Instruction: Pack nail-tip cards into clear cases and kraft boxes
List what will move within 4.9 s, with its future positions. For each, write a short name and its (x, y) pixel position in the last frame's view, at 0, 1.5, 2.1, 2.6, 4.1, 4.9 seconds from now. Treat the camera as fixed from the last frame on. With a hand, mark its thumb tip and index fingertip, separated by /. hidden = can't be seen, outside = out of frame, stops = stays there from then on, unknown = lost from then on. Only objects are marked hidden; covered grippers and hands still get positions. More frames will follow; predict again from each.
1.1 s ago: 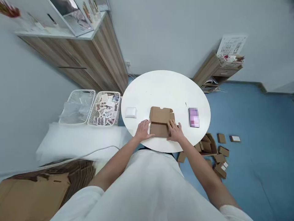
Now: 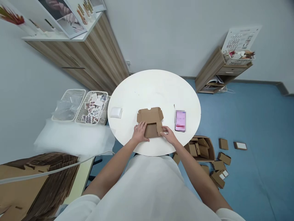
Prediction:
kraft cardboard mailer box: (151, 124) (151, 118) (149, 118) stops
white foam-wrapped packet: (116, 112) (116, 112) (116, 113) (119, 118) (149, 124) (140, 128)
left hand: (149, 141)/(147, 123) (142, 128)/(141, 124) (113, 115)/(109, 113) (119, 120)/(119, 116) (144, 127)/(146, 123) (135, 116)/(134, 115)
right hand: (162, 133)/(162, 127) (159, 128)/(164, 126) (127, 130)/(129, 126) (122, 121)/(125, 117) (155, 128)/(151, 126) (161, 121)/(164, 118)

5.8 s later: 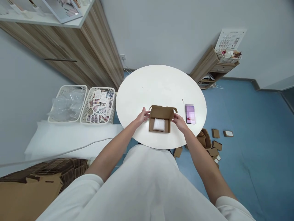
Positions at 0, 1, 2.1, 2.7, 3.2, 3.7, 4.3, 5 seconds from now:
kraft cardboard mailer box: (161, 119) (161, 124) (162, 124) (162, 123) (164, 125) (164, 123) stops
left hand: (143, 108)/(151, 111) (152, 119)/(152, 118) (152, 127)/(150, 121) (151, 130)/(155, 124) (153, 127)/(154, 127) (153, 121)/(154, 122) (152, 125)/(154, 118) (152, 124)/(154, 118)
right hand: (174, 121)/(170, 113) (174, 121)/(170, 120) (173, 129)/(173, 126) (172, 131)/(172, 126) (175, 122)/(174, 127) (176, 117)/(174, 122) (175, 119)/(173, 122) (175, 119)/(173, 120)

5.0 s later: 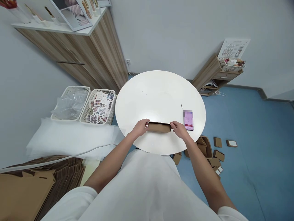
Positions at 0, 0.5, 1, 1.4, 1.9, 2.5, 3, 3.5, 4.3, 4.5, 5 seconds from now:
kraft cardboard mailer box: (159, 128) (159, 128) (159, 129) (158, 129) (159, 130) (158, 131) (158, 132) (159, 132) (217, 152) (232, 158) hidden
left hand: (148, 128)/(151, 122) (148, 129)/(151, 123) (150, 121)/(150, 122) (150, 126)/(149, 125) (150, 129)/(150, 125) (150, 137)/(148, 129) (150, 136)/(146, 131) (153, 138)/(151, 133) (214, 154)/(206, 145) (228, 158)/(223, 148) (219, 146)/(215, 138)
right hand: (172, 124)/(170, 125) (171, 126)/(170, 125) (172, 126)/(171, 126) (170, 130)/(169, 128) (170, 132)/(170, 128) (166, 138)/(169, 133) (168, 139)/(173, 135) (168, 139)/(169, 132) (227, 160)/(225, 156) (238, 169)/(242, 167) (237, 163)/(235, 158)

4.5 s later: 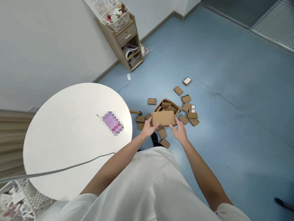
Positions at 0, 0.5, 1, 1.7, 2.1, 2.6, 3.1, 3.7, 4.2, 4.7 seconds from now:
nail-tip card: hidden hidden hidden hidden hidden hidden hidden (13, 218) outside (20, 209)
left hand: (159, 124)/(155, 117) (140, 128)/(136, 120) (90, 182)/(90, 175) outside outside outside (33, 210)/(19, 212) (15, 220)/(7, 219) outside (21, 216)/(28, 212)
right hand: (171, 125)/(175, 117) (163, 125)/(164, 118) (112, 150)/(114, 145) outside outside (18, 220)/(12, 218) (24, 207)/(21, 205) (14, 213)/(14, 212) outside (19, 210)/(28, 203)

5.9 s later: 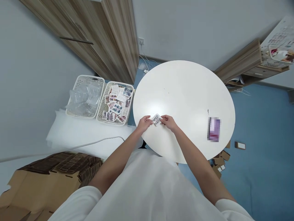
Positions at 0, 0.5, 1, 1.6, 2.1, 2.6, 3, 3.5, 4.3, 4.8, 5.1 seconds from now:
nail-tip card: (156, 120) (154, 115) (152, 114) (149, 108) (147, 107) stops
left hand: (153, 121)/(151, 118) (150, 118)/(149, 113) (147, 115)/(152, 110) (142, 114)/(145, 111) (142, 114)/(146, 110) (141, 113)/(144, 110) (139, 116)/(141, 112) (132, 133)/(134, 132) (84, 118)/(85, 114) (87, 114)/(89, 111) (85, 114)/(77, 110)
right hand: (160, 120)/(160, 118) (158, 113)/(158, 109) (156, 119)/(159, 115) (152, 118)/(151, 113) (151, 117)/(150, 112) (150, 116)/(149, 112) (155, 119)/(153, 114) (160, 131)/(155, 126) (97, 114)/(95, 110) (93, 113)/(97, 113) (87, 111)/(89, 109)

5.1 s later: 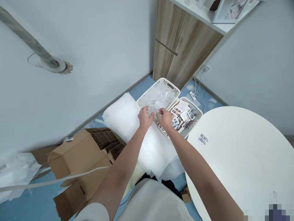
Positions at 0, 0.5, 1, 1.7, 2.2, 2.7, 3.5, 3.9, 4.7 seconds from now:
clear plastic case: (153, 113) (193, 144) (257, 220) outside (248, 217) outside outside outside outside
left hand: (153, 113)/(149, 106) (190, 141)/(188, 139) (256, 220)/(245, 208) outside/(249, 213) outside/(243, 199) outside/(265, 216) outside/(269, 220) outside/(268, 220) outside/(270, 217)
right hand: (159, 113)/(158, 112) (202, 149)/(199, 148) outside outside outside/(251, 213) outside outside outside outside

